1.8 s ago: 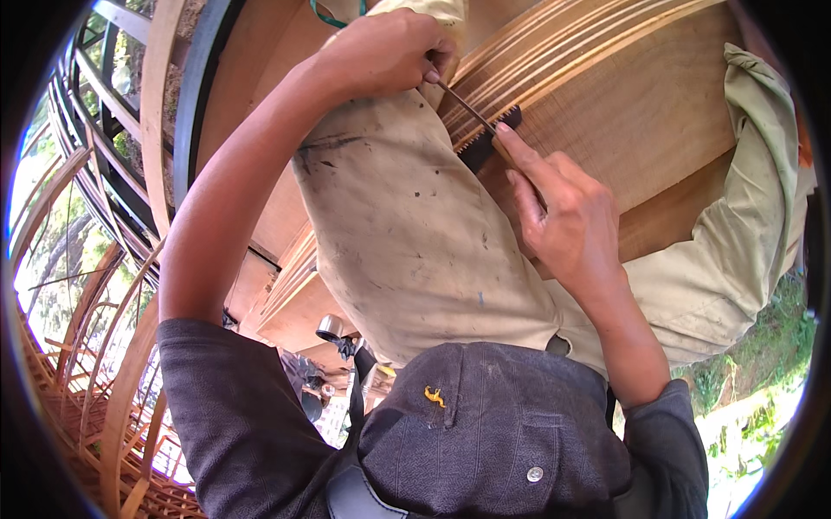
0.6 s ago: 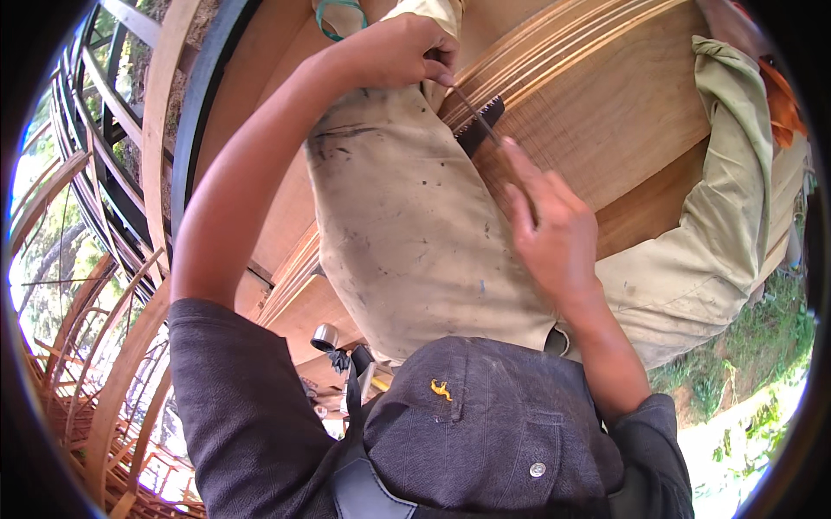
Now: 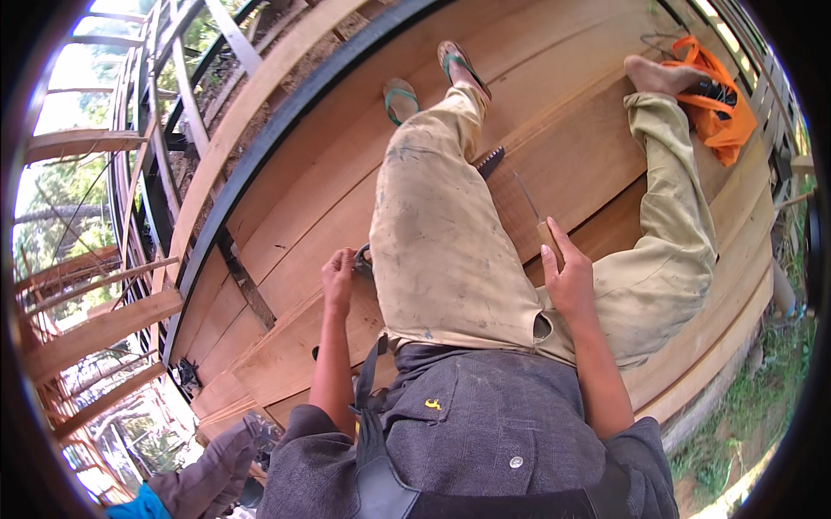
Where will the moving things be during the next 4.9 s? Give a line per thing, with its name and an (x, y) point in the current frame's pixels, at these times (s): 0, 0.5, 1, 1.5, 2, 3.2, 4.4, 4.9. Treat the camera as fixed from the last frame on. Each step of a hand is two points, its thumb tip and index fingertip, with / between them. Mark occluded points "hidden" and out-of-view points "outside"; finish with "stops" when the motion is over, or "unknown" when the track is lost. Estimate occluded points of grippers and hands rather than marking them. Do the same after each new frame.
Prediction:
metal file with wooden handle: (539, 219) (536, 219) (537, 215) (537, 217) (536, 216) (511, 175) (531, 205) (510, 182)
dark-bladed hand saw: (484, 169) (472, 191) (482, 186) stops
left hand: (350, 246)/(358, 253) (376, 239)/(374, 237) (378, 240)/(380, 232) (398, 129)/(399, 131) (496, 182)/(485, 175) (499, 169)/(474, 174) (507, 169)/(498, 170) (487, 151)/(482, 152)
right hand: (545, 248)/(550, 218) (544, 246)/(548, 217) (544, 244)/(547, 211) (546, 247)/(541, 209) (545, 247)/(541, 206) (519, 203)/(515, 167) (541, 242)/(538, 202) (520, 210)/(515, 172)

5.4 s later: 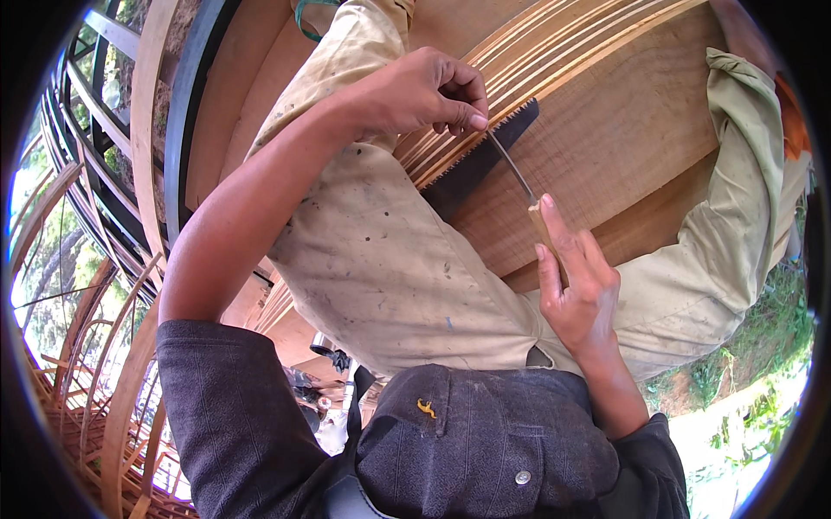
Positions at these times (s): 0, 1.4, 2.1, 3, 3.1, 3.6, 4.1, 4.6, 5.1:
metal file with wooden handle: (534, 201) (536, 194) (502, 140) (556, 189) (559, 187) (567, 156) (603, 191) (567, 201) (573, 195)
dark-bladed hand saw: (464, 175) (464, 175) (464, 175) (464, 175) (464, 175) (450, 159) (473, 167) stops
left hand: (490, 128)/(474, 122) (487, 126)/(469, 121) (447, 83)/(435, 85) (492, 125)/(479, 122) (494, 124)/(481, 122) (493, 80)/(475, 86) (538, 107)/(514, 100) (518, 95)/(512, 102) (512, 102)/(499, 116)
right hand: (542, 250)/(543, 197) (552, 244)/(546, 189) (523, 194)/(510, 137) (585, 245)/(566, 198) (586, 247)/(564, 199) (589, 214)/(577, 162) (604, 249)/(612, 203) (586, 252)/(578, 209) (591, 247)/(581, 203)

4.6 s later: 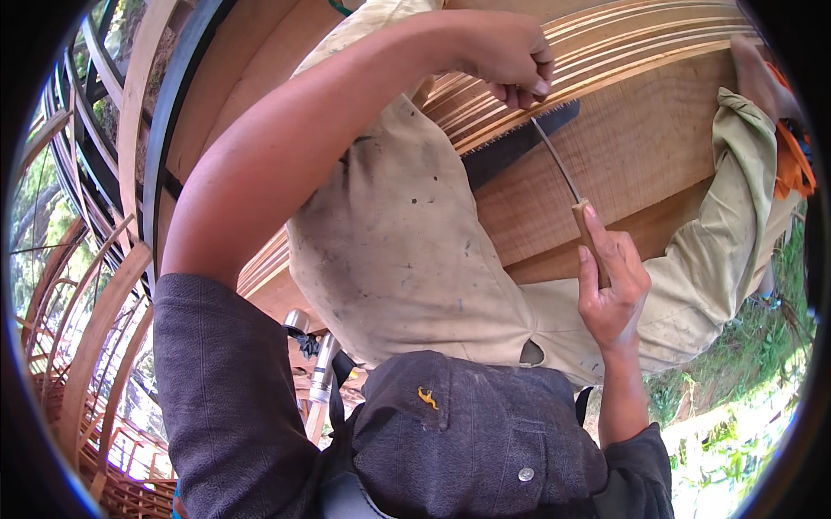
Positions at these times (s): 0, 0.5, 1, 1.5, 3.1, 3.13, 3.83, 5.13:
metal file with wooden handle: (578, 200) (585, 195) (584, 187) (551, 129) (572, 185) (572, 187) (562, 134) (550, 194)
left hand: (548, 94)/(539, 100) (545, 98)/(528, 109) (533, 116)/(519, 112) (497, 68)/(483, 69) (522, 116)/(507, 113) (521, 116)/(506, 113) (498, 62)/(486, 63) (511, 119)/(492, 114)
right hand: (588, 251)/(590, 207) (594, 246)/(595, 202) (595, 242)/(589, 190) (570, 190)/(557, 137) (586, 238)/(577, 195) (585, 239)/(577, 196) (579, 193)/(566, 141) (559, 244)/(561, 197)

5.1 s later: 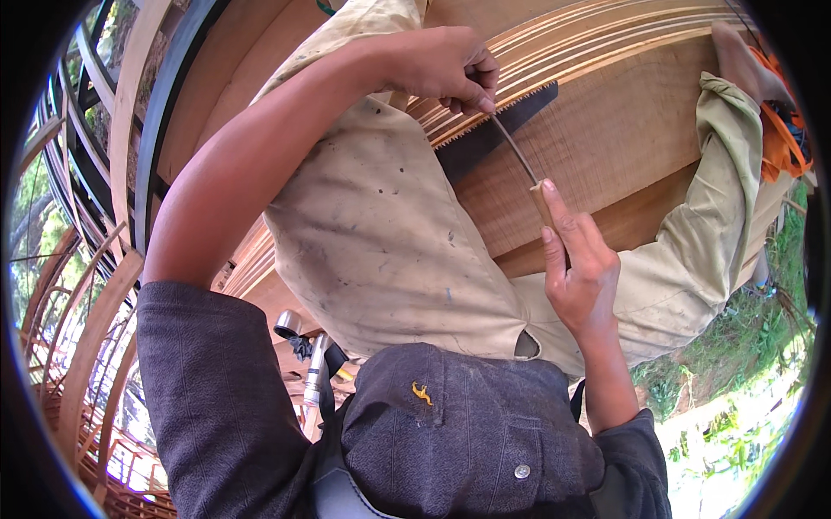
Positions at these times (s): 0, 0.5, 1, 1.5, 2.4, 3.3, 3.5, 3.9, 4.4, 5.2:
metal file with wooden handle: (535, 182) (534, 186) (523, 161) (526, 175) (498, 126) (521, 168) (501, 130) (536, 185) stops
left hand: (494, 110)/(475, 106) (499, 108)/(483, 108) (487, 92)/(473, 92) (492, 97)/(476, 97) (466, 62)/(451, 62) (484, 98)/(471, 96) (469, 69)/(455, 70) (505, 107)/(486, 103) stops
right hand: (547, 231)/(546, 184) (541, 237)/(548, 186) (538, 206)/(536, 154) (533, 227)/(539, 174) (510, 172)/(512, 116) (532, 218)/(537, 163) (515, 182)/(518, 128) (542, 235)/(549, 184) stops

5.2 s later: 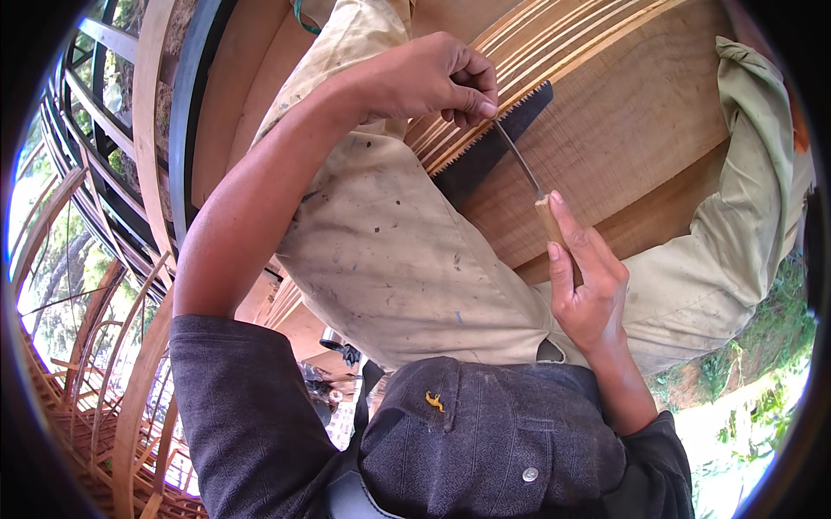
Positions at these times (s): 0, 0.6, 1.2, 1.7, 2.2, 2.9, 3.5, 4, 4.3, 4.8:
metal file with wooden handle: (540, 195) (513, 142) (526, 203) (531, 207) (507, 163) (530, 205) (493, 147) (545, 190) (552, 185) (525, 148)
left hand: (496, 112)/(478, 113) (467, 71)/(454, 75) (484, 126)/(467, 123) (487, 124)/(472, 123) (452, 92)/(439, 96) (480, 128)/(466, 126) (434, 76)/(423, 79) (483, 124)/(466, 123) (490, 126)/(477, 123) (453, 90)/(438, 91)
right hand: (554, 245)/(555, 192) (537, 194)/(530, 141) (540, 261)/(539, 207) (547, 263)/(544, 211) (533, 221)/(515, 166) (545, 260)/(542, 208) (516, 202)/(505, 149) (569, 243)/(551, 206) (583, 237)/(555, 202) (562, 206)/(529, 166)

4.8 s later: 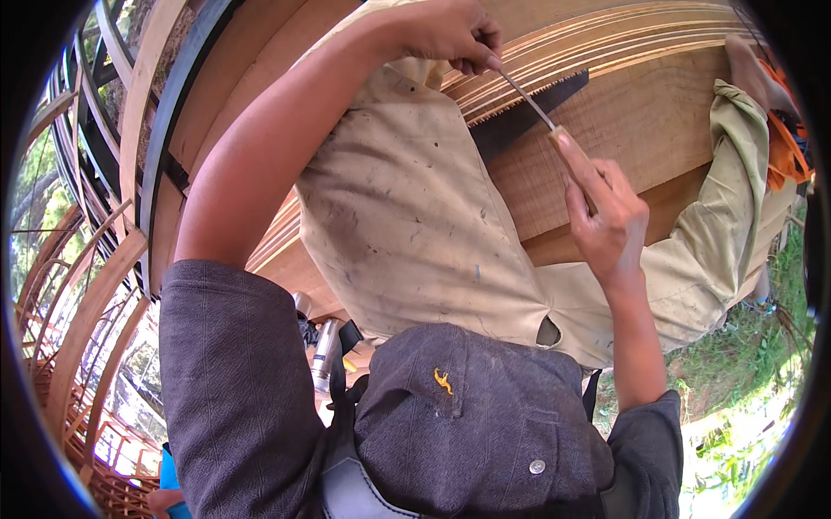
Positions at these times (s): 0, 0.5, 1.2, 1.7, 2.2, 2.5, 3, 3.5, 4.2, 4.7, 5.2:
metal file with wooden handle: (552, 127) (564, 162) (555, 114) (546, 174) (528, 147) (520, 140) (536, 169) (507, 111) (531, 177) (536, 176) (529, 159)
left hand: (496, 68)/(480, 67) (516, 100)/(502, 97) (501, 53)/(485, 52) (508, 99)/(497, 97) (500, 85)/(487, 84) (488, 67)/(474, 67) (509, 94)/(494, 92) (477, 53)/(467, 54) (500, 110)/(488, 105) (507, 107)/(495, 103) (494, 95)/(480, 91)
right hand: (574, 183)/(561, 135) (579, 213)/(573, 171) (567, 167)/(561, 119) (551, 224)/(560, 177) (541, 198)/(546, 152) (528, 187)/(537, 139) (540, 220)/(552, 171) (526, 162)/(524, 122) (536, 225)/(546, 179) (542, 224)/(551, 177) (543, 204)/(543, 158)

